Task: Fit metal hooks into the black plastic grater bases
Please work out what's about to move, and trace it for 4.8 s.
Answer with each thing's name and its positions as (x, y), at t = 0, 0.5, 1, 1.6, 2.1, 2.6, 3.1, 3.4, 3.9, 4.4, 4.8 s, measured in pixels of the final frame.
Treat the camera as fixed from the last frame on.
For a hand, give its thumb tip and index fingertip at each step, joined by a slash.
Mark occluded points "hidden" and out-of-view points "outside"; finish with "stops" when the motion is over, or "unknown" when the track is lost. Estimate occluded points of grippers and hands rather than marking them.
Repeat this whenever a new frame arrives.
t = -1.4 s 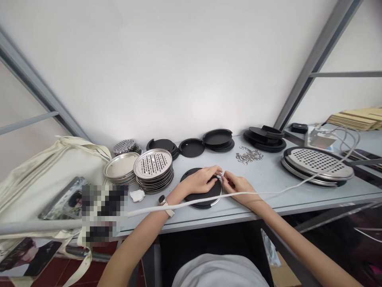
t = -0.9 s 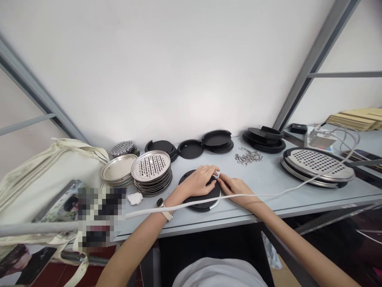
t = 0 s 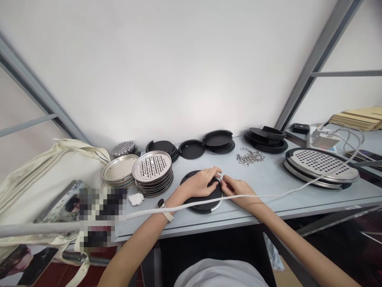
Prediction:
right hand: (222, 184)/(224, 189) (223, 183)/(224, 186) (222, 183)/(220, 182) (222, 185)/(218, 174) (221, 183)/(217, 179) (223, 181)/(221, 183) (221, 182)/(216, 179) (221, 183)/(219, 184) (222, 182)/(220, 184) (221, 182)/(216, 179) (222, 182)/(217, 180)

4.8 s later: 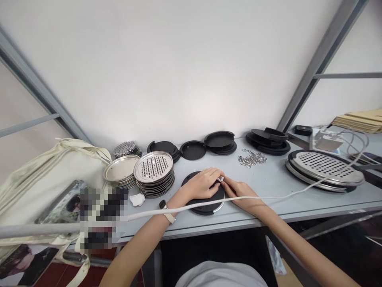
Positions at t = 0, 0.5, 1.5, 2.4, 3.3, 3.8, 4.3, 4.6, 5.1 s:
right hand: (224, 184)/(219, 181) (225, 183)/(223, 187) (225, 183)/(224, 188) (224, 184)/(225, 188) (226, 183)/(229, 190) (224, 185)/(222, 187) (224, 184)/(220, 183) (224, 185)/(223, 187) (223, 183)/(221, 184)

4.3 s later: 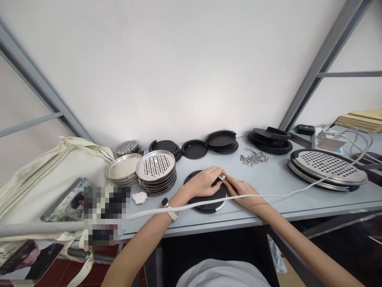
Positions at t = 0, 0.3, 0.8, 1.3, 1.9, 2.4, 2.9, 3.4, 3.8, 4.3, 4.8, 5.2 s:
right hand: (226, 183)/(222, 182) (226, 184)/(225, 186) (225, 182)/(222, 183) (226, 181)/(228, 187) (226, 185)/(228, 188) (227, 183)/(222, 179) (225, 181)/(220, 179) (225, 181)/(220, 183) (225, 182)/(221, 184) (226, 184)/(224, 186) stops

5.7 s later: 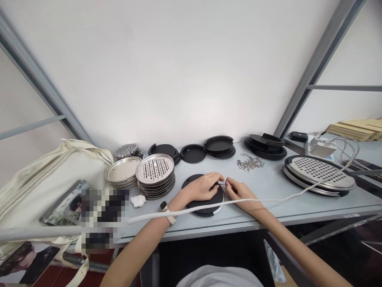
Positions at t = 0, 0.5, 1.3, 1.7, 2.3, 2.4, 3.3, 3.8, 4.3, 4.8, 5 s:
right hand: (225, 184)/(226, 191) (222, 184)/(219, 185) (222, 185)/(222, 190) (222, 185)/(221, 188) (224, 186)/(224, 191) (224, 185)/(224, 191) (225, 185)/(224, 190) (226, 182)/(228, 189) (222, 184)/(223, 190) stops

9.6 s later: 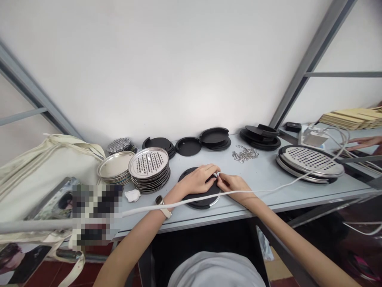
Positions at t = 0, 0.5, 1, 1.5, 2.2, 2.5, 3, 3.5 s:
small metal hook: (217, 174) (217, 174) (217, 174) (224, 173) (221, 170) (224, 166) (232, 164) (232, 164)
left hand: (215, 179)/(221, 175) (215, 179)/(222, 175) (214, 178)/(222, 169) (214, 177)/(221, 169) (211, 174)/(217, 169) (211, 174)/(217, 170) (195, 162)/(200, 159) (195, 164)/(196, 162)
right hand: (218, 179)/(221, 186) (219, 180)/(221, 185) (219, 179)/(221, 184) (227, 172)/(228, 176) (226, 174)/(223, 173) (229, 173)/(225, 169) (209, 203)/(205, 176) (204, 205)/(196, 193)

